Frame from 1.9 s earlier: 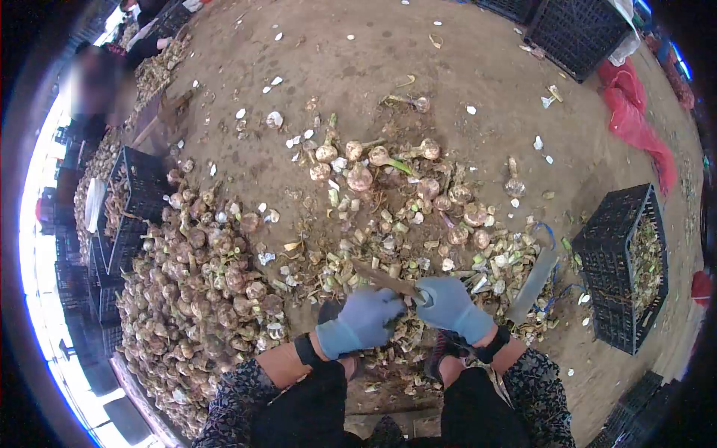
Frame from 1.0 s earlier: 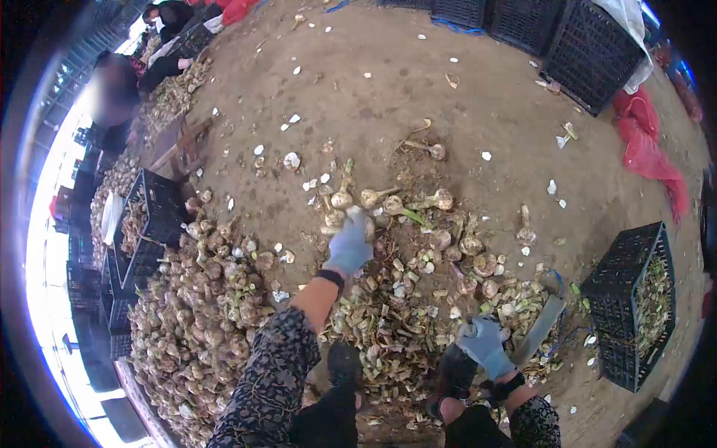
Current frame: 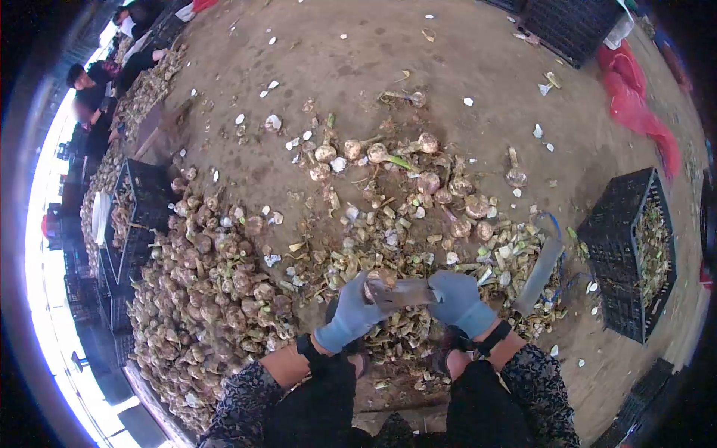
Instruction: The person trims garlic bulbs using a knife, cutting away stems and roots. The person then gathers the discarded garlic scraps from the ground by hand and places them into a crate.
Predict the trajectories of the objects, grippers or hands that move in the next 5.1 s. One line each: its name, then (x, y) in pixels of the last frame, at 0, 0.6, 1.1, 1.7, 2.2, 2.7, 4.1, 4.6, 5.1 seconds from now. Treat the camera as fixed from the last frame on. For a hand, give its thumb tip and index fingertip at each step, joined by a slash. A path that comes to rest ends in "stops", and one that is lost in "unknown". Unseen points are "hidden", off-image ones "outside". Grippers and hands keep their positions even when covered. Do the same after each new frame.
wide-bladed knife: (403, 295) (412, 264) (478, 265) (534, 199) (479, 197) (466, 221) (469, 251) (463, 252) (379, 292)
large garlic bulb: (380, 281) (396, 299) hidden hidden hidden hidden hidden hidden hidden
garlic bulb with pale stem: (515, 177) (515, 177) (515, 177) (515, 177) (455, 178) (375, 205) hidden (358, 209) (389, 273)
large garlic bulb: (476, 206) (476, 206) (476, 206) (476, 206) (471, 205) (433, 210) stops
garlic bulb with roots: (459, 187) (459, 187) (459, 187) (459, 187) (447, 186) (356, 182) stops
left hand: (394, 306)/(384, 286) (401, 311)/(400, 280) (327, 320)/(337, 311) (446, 218)/(454, 190) (424, 263)/(434, 244) (376, 307)/(366, 289) (368, 223)/(378, 186) (367, 248)/(366, 215) (396, 283)/(390, 265)
right hand: (429, 305)/(433, 290) (440, 289)/(444, 279) (476, 286)/(479, 276) (522, 237)/(533, 224) (490, 233)/(493, 215) (451, 273)/(461, 254) (464, 277)/(468, 264) (451, 286)/(454, 276) (413, 309)/(416, 295)

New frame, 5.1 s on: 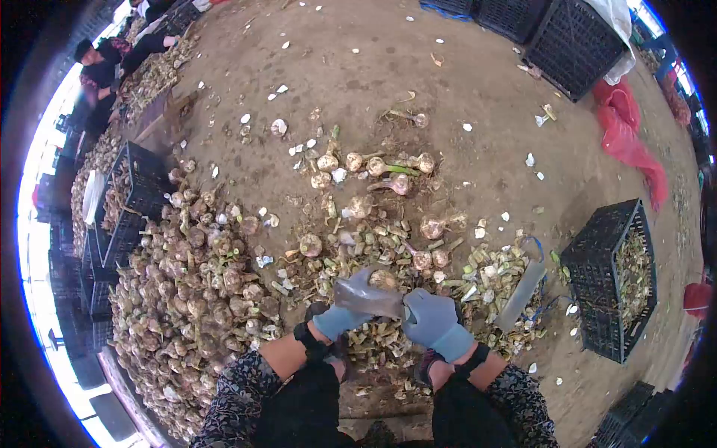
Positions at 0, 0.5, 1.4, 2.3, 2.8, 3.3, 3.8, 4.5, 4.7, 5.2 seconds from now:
wide-bladed knife: (372, 299) (384, 308) (433, 283) (428, 271) (369, 302) (454, 262) (375, 311) (411, 273) (381, 287) (426, 197)
garlic bulb with pale stem: (382, 282) (384, 290) (347, 286) hidden hidden hidden hidden hidden hidden hidden
garlic bulb with roots: (360, 207) (360, 207) (360, 207) (342, 230) (373, 276) (366, 288) (389, 282) (395, 298) hidden hidden
left hand: (387, 292)/(383, 275) (383, 289)/(389, 289) (353, 313)/(360, 307) (352, 246)/(337, 223) (381, 286)/(380, 274) (384, 309)/(372, 274) (397, 311)/(382, 274) (396, 314)/(395, 284) (377, 318)/(393, 309) (230, 266)/(214, 246)
right hand: (403, 316)/(407, 304) (410, 315)/(414, 305) (451, 303)/(454, 295) (434, 301)/(443, 292) (399, 315)/(404, 305) (461, 290)/(464, 278) (412, 324)/(412, 308) (433, 299)/(437, 290) (414, 313)/(418, 303) (455, 225)/(456, 217)

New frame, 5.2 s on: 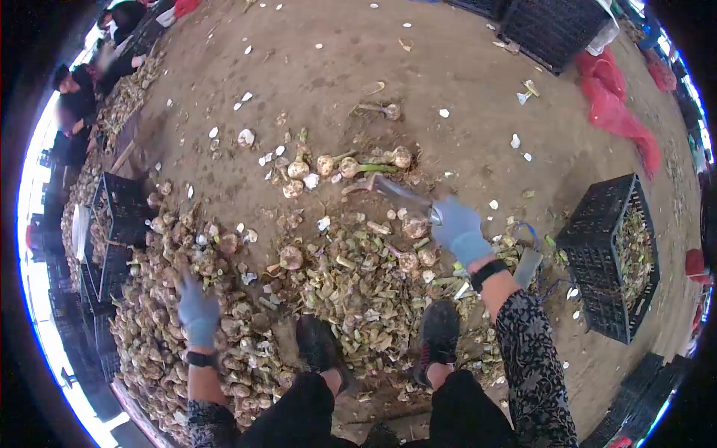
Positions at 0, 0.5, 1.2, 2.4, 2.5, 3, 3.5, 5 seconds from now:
wide-bladed knife: (403, 196) (390, 283) (358, 326) (419, 259) (443, 249) (377, 303) (465, 236) (446, 255)
large garlic bulb: (416, 226) (370, 274) (367, 297) (357, 329) (357, 328) (376, 316) hidden hidden
garlic bulb with purple stem: (408, 261) (408, 261) (408, 261) (408, 261) (408, 261) (408, 261) (408, 261) (348, 314)
left hand: (212, 290)/(194, 273) (364, 288)/(368, 266) (372, 318)/(361, 287) (362, 365)/(370, 317) (360, 355)/(361, 306) (368, 341)/(384, 328) (301, 283)/(303, 261) (365, 333)/(353, 304)
right hand: (438, 223)/(439, 214) (395, 301)/(397, 280) (398, 329)/(396, 317) (450, 283)/(451, 278) (463, 277)/(466, 272) (408, 324)/(407, 309) (458, 278)/(463, 270) (463, 287)/(467, 276)

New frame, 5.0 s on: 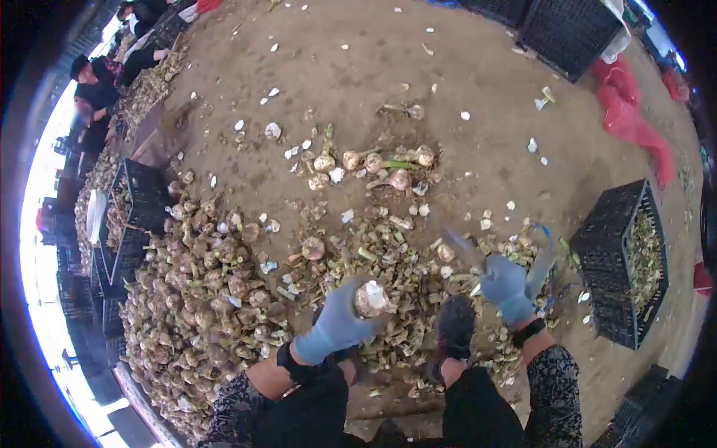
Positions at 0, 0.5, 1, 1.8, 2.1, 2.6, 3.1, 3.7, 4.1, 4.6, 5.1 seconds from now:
wide-bladed knife: (465, 250) (391, 284) (416, 236) (378, 290) (369, 312) (462, 260) (424, 294) (469, 254) (490, 247) (452, 268) (454, 286)
garlic bulb with short stem: (425, 156) (425, 156) (425, 156) (425, 156) (425, 156) (425, 156) (425, 156) (425, 156) (454, 197) (454, 254) (457, 267)
garlic bulb with purple stem: (371, 299) (394, 302) hidden hidden hidden hidden hidden hidden hidden hidden hidden
small garlic bulb: (445, 253) (445, 253) (419, 264) (377, 279) (382, 289) (369, 293) hidden hidden hidden hidden hidden
left hand: (386, 318)/(376, 290) (390, 318)/(405, 310) (247, 281)/(239, 252) (381, 289)/(383, 269) (388, 305)/(378, 279) (380, 307)/(369, 282) (381, 324)/(388, 317) (357, 149)/(353, 136) (456, 217)/(454, 195) (464, 262)/(458, 241) (473, 278)/(467, 260)
right hand: (480, 282)/(484, 272) (426, 306)/(423, 293) (440, 261)/(443, 246) (410, 302)/(413, 296) (409, 319)/(410, 309) (471, 280)/(471, 274) (434, 309)/(435, 297) (466, 283)/(474, 277) (483, 282)/(488, 274) (481, 288)/(485, 281) (476, 300)/(482, 282)

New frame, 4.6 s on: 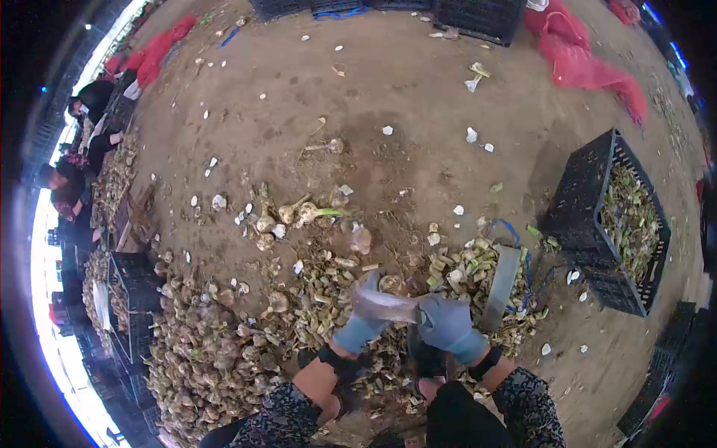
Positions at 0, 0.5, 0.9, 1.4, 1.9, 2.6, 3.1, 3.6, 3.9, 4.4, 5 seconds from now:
wide-bladed knife: (387, 306) (394, 322) (458, 270) (475, 291) (453, 296) (391, 320) (491, 272) (394, 329) (452, 279) (382, 307) (460, 296)
pinkish garlic bulb: (361, 239) (361, 239) (361, 239) (361, 239) (355, 232) (399, 305) (416, 346) (402, 311) (396, 338) (401, 332) hidden
garlic bulb with short stem: (393, 287) (392, 303) (392, 320) hidden hidden hidden hidden hidden hidden hidden hidden
left hand: (401, 295)/(393, 274) (405, 314)/(400, 294) (410, 333)/(396, 305) (367, 333)/(372, 326) (368, 258)/(348, 226) (402, 308)/(400, 290) (428, 365)/(420, 328) (419, 332)/(398, 294) (413, 348)/(393, 315) (395, 336)/(409, 329) (212, 329)/(210, 328)
right hand: (423, 318)/(425, 311) (423, 329)/(423, 312) (464, 297)/(470, 291) (474, 312)/(476, 301) (449, 314)/(456, 304) (428, 331)/(430, 323) (491, 288)/(493, 282) (434, 338)/(433, 324) (468, 305)/(470, 299) (424, 328)/(427, 319) (465, 312)/(472, 303)

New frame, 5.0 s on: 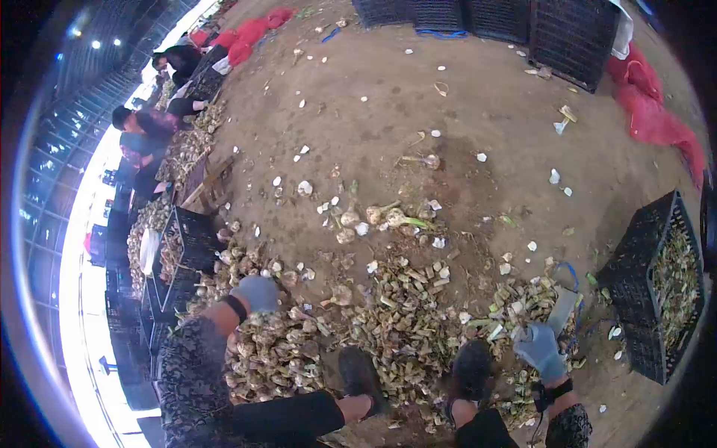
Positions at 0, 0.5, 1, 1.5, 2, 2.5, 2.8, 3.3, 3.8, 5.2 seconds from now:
wide-bladed knife: (515, 327) (507, 323) (481, 328) (448, 340) (548, 275) (480, 309) (531, 321) (498, 324) (442, 333) (531, 323)
garlic bulb with dry stem: (373, 214) (379, 220) (440, 293) (463, 321) (469, 349) hidden hidden hidden hidden hidden
garlic bulb with pale green stem: (350, 218) (362, 226) (376, 230) stops
garlic bulb: (345, 235) (345, 235) (345, 235) (345, 235) (345, 235) (345, 235) (345, 235) (394, 284) (448, 314) hidden
left hand: (270, 303)/(267, 302) (379, 249)/(369, 232) (444, 306)/(433, 278) (465, 333)/(464, 302) (476, 372)/(475, 335) (436, 348)/(449, 343) (285, 311)/(290, 304) (393, 293)/(408, 275) (460, 327)/(459, 299) (298, 314)/(305, 302)
right hand: (516, 343)/(524, 335) (500, 346)/(509, 333) (481, 346)/(489, 338) (476, 359)/(482, 348) (551, 316)/(556, 310) (503, 337)/(510, 333) (524, 333)/(531, 328) (494, 345)/(504, 334) (471, 354)/(474, 344) (522, 337)/(526, 330)

